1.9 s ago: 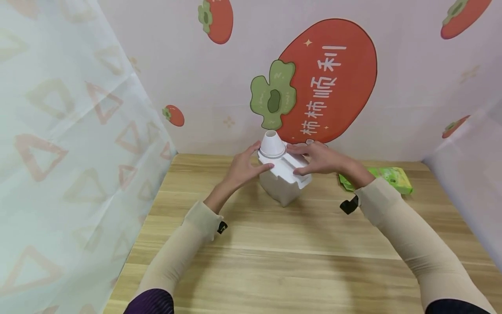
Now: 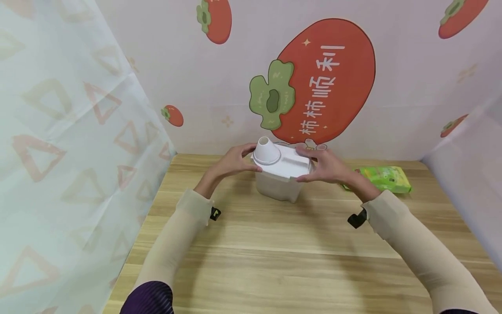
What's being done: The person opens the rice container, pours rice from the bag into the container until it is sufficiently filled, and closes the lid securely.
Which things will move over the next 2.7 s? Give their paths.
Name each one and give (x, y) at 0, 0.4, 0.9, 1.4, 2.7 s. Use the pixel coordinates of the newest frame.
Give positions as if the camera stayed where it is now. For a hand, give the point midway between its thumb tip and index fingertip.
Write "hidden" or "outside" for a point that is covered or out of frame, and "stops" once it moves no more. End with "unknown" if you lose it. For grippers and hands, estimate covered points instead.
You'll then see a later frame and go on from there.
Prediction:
right hand: (297, 165) (298, 159) (298, 157) (304, 158) (310, 164)

